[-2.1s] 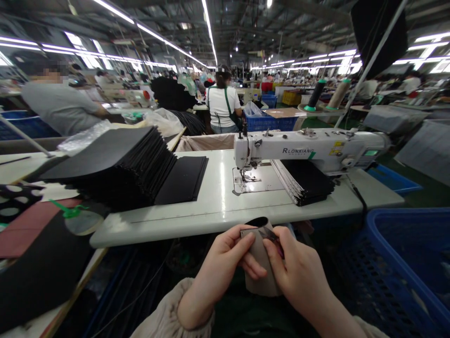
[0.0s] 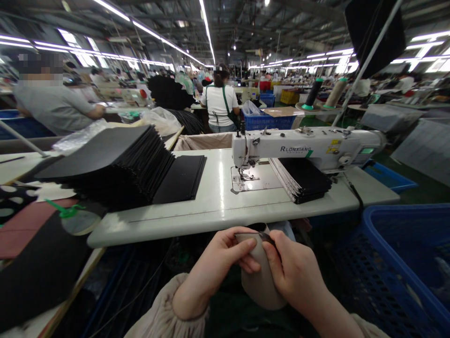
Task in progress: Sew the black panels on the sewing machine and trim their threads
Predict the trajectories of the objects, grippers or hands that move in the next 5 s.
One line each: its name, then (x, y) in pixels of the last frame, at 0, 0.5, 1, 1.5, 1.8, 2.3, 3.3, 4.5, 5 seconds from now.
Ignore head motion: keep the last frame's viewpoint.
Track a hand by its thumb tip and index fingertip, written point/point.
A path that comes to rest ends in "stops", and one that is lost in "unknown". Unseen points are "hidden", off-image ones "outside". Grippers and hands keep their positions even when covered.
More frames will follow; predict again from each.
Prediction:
grey-backed black fabric panel: (262, 269) (264, 270) (263, 271) (265, 273) (265, 274) (259, 238) (249, 265) stops
thread snips: (266, 238) (269, 239) (268, 239) (267, 239) (276, 234) (278, 219) (269, 228) (278, 226) (274, 230)
left hand: (257, 240)/(259, 237) (252, 240)/(253, 234) (253, 242)/(256, 236) (255, 247)/(257, 240) (250, 246)/(252, 241) (251, 228)/(251, 224) (253, 230)/(256, 224) (252, 238)/(258, 232) (254, 231)/(257, 226)
right hand: (268, 247)/(267, 248) (270, 247)/(267, 246) (268, 248)/(267, 249) (271, 246)/(270, 252) (268, 241)/(270, 242) (264, 221)/(271, 223) (266, 235)/(265, 232) (267, 231)/(269, 234) (270, 234)/(270, 233)

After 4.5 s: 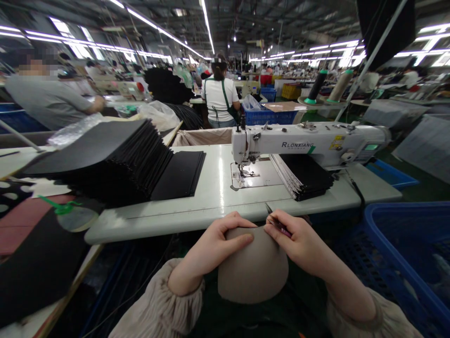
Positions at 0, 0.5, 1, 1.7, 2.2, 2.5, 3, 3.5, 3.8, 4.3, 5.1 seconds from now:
grey-backed black fabric panel: (253, 265) (250, 264) (247, 268) (246, 270) (246, 272) (243, 281) (245, 280) (244, 279) (244, 277) (246, 274) (252, 259)
thread snips: (279, 224) (275, 228) (268, 233) (262, 233) (264, 234) (271, 234) (267, 235) (267, 235) (266, 235) (264, 234) (278, 225)
right hand: (267, 229)/(269, 232) (270, 232)/(271, 231) (265, 239)/(268, 242) (263, 239)/(265, 246) (264, 241)/(267, 247) (269, 240)/(270, 242) (266, 244)/(268, 249) (267, 242)/(266, 243) (267, 242)/(267, 246) (265, 242)/(265, 243) (264, 229)/(268, 233)

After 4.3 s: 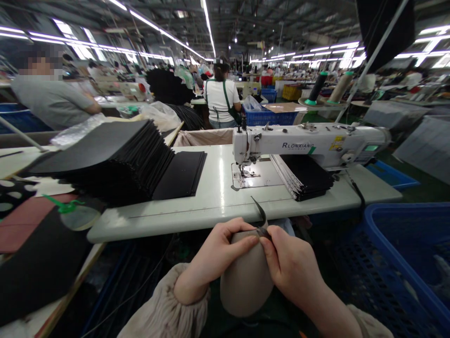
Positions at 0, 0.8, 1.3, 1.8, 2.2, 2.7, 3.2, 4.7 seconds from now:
grey-backed black fabric panel: (247, 272) (253, 258) (246, 268) (247, 270) stops
thread snips: (264, 234) (278, 225) (269, 233) (266, 234) (261, 235) (270, 235) (267, 235) (262, 235)
left hand: (258, 237)/(261, 238) (254, 234)/(257, 230) (255, 235)/(254, 229) (257, 235)/(257, 234) (258, 237)/(257, 239) (252, 236)/(258, 232) (255, 238)/(261, 233) (253, 238)/(259, 237)
right hand: (265, 241)/(265, 242) (265, 228)/(269, 232) (266, 241)/(267, 235) (265, 241)/(266, 234) (264, 241)/(263, 241) (270, 242)/(268, 239) (268, 244)/(267, 241) (264, 243)/(264, 243)

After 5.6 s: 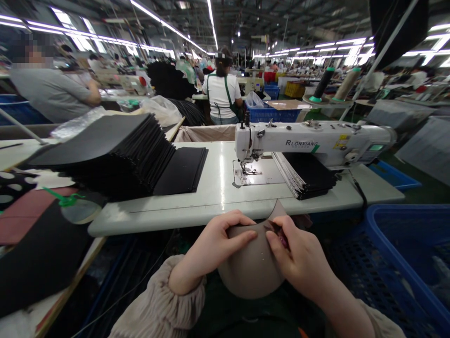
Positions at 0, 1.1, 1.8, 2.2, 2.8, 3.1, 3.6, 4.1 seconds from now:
grey-backed black fabric panel: (253, 261) (247, 267) (254, 263) (259, 254) (250, 266) (249, 264) (252, 265) (250, 269)
thread snips: (279, 233) (270, 233) (280, 224) (287, 227) (271, 231) (267, 233) (275, 230) (269, 232)
right hand: (272, 235)/(272, 229) (268, 239)/(269, 233) (271, 229)/(268, 221) (274, 229)/(276, 219) (268, 239)/(269, 237) (267, 241)/(267, 239) (273, 236)/(274, 240) (269, 240)/(270, 244)

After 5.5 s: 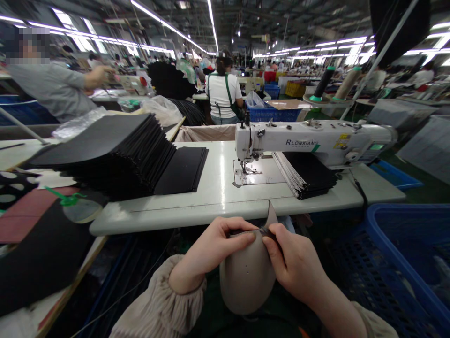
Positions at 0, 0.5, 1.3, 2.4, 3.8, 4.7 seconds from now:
grey-backed black fabric panel: (247, 269) (257, 265) (253, 262) (250, 265) stops
thread snips: (268, 233) (284, 224) (271, 232) (269, 231) (269, 230) (265, 232)
right hand: (268, 241)/(267, 242) (275, 228)/(273, 218) (268, 238)/(271, 240) (267, 239)/(268, 238) (269, 237)/(271, 242) (267, 240)/(270, 247)

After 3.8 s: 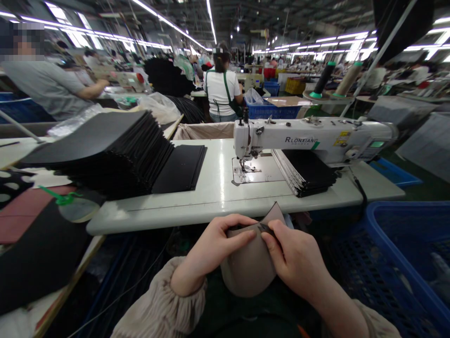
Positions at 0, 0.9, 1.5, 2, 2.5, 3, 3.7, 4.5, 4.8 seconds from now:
grey-backed black fabric panel: (249, 260) (248, 262) (251, 264) (250, 268) (250, 270) (247, 267) (249, 263) (249, 267) (250, 267)
thread snips: (267, 229) (263, 230) (278, 227) (272, 231) stops
right hand: (267, 236)/(270, 241) (265, 238)/(268, 246) (267, 228)/(269, 221) (270, 238)/(270, 237) (270, 239)/(270, 237) (270, 237)/(269, 244) stops

